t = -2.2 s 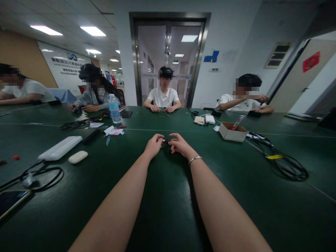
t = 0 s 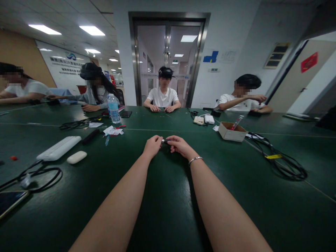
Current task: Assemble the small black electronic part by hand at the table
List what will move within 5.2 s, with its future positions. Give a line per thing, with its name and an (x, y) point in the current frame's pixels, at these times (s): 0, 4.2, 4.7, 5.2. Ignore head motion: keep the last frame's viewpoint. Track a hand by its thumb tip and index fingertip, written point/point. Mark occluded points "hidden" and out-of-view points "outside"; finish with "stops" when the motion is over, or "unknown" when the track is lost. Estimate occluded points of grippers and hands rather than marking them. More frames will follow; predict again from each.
small black part with metal end: (165, 143) (52, 193) (47, 198) (41, 203)
small black part with metal end: hidden hidden (192, 146) (183, 143)
left hand: (162, 137)/(163, 142) (51, 189)/(55, 187) unknown

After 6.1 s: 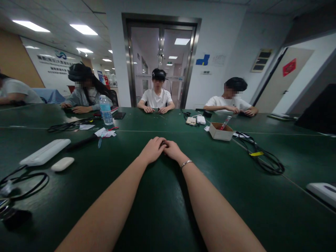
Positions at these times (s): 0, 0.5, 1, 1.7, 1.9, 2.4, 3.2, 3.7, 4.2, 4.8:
left hand: (165, 145)/(166, 141) (160, 145)/(161, 147) (159, 146)/(160, 144) (159, 145)/(158, 145) (159, 145)/(159, 146) (158, 144)/(159, 146) (158, 141)/(158, 146) (159, 140)/(157, 147) (157, 139)/(155, 150) (157, 138)/(155, 149)
right hand: (162, 149)/(160, 146) (161, 147)/(161, 143) (166, 144)/(164, 140) stops

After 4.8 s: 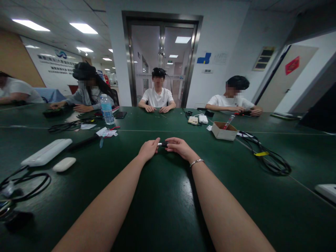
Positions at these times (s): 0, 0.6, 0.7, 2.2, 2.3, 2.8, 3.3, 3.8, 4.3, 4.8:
left hand: (159, 138)/(158, 149) (159, 141)/(160, 145) (160, 140)/(160, 145) (161, 142)/(160, 144) (161, 141)/(160, 145) (159, 139)/(158, 150) (161, 141)/(160, 145) (161, 142)/(161, 142) stops

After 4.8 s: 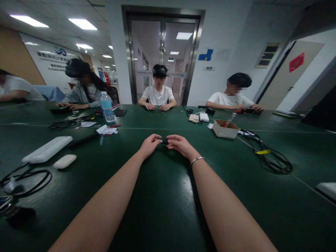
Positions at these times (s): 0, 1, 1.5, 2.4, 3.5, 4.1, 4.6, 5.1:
right hand: (168, 142)/(167, 138) (168, 142)/(167, 138) (168, 142)/(167, 138) (168, 142)/(167, 138) (168, 138)/(167, 138) (168, 137)/(169, 133) (168, 137)/(171, 132) (166, 141)/(171, 130)

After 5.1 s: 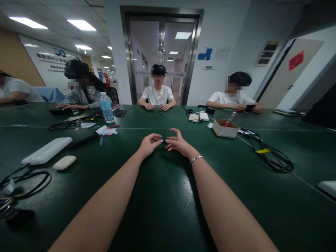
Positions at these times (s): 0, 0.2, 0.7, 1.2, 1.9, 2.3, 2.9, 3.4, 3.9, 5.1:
small black part with metal end: (17, 216) (17, 216) (17, 216) (17, 216) (17, 216) (17, 216) hidden hidden (152, 146) (151, 148)
small black part with metal end: (165, 141) (165, 142) (165, 141) (164, 141) (162, 146) (162, 147) (253, 176) (295, 200) outside (205, 155)
right hand: (166, 141)/(170, 130) (167, 139)/(168, 132) (166, 141)/(168, 133) (166, 142)/(166, 137) (159, 152)/(160, 147) (157, 149)/(161, 145) (257, 176)/(245, 172) unknown

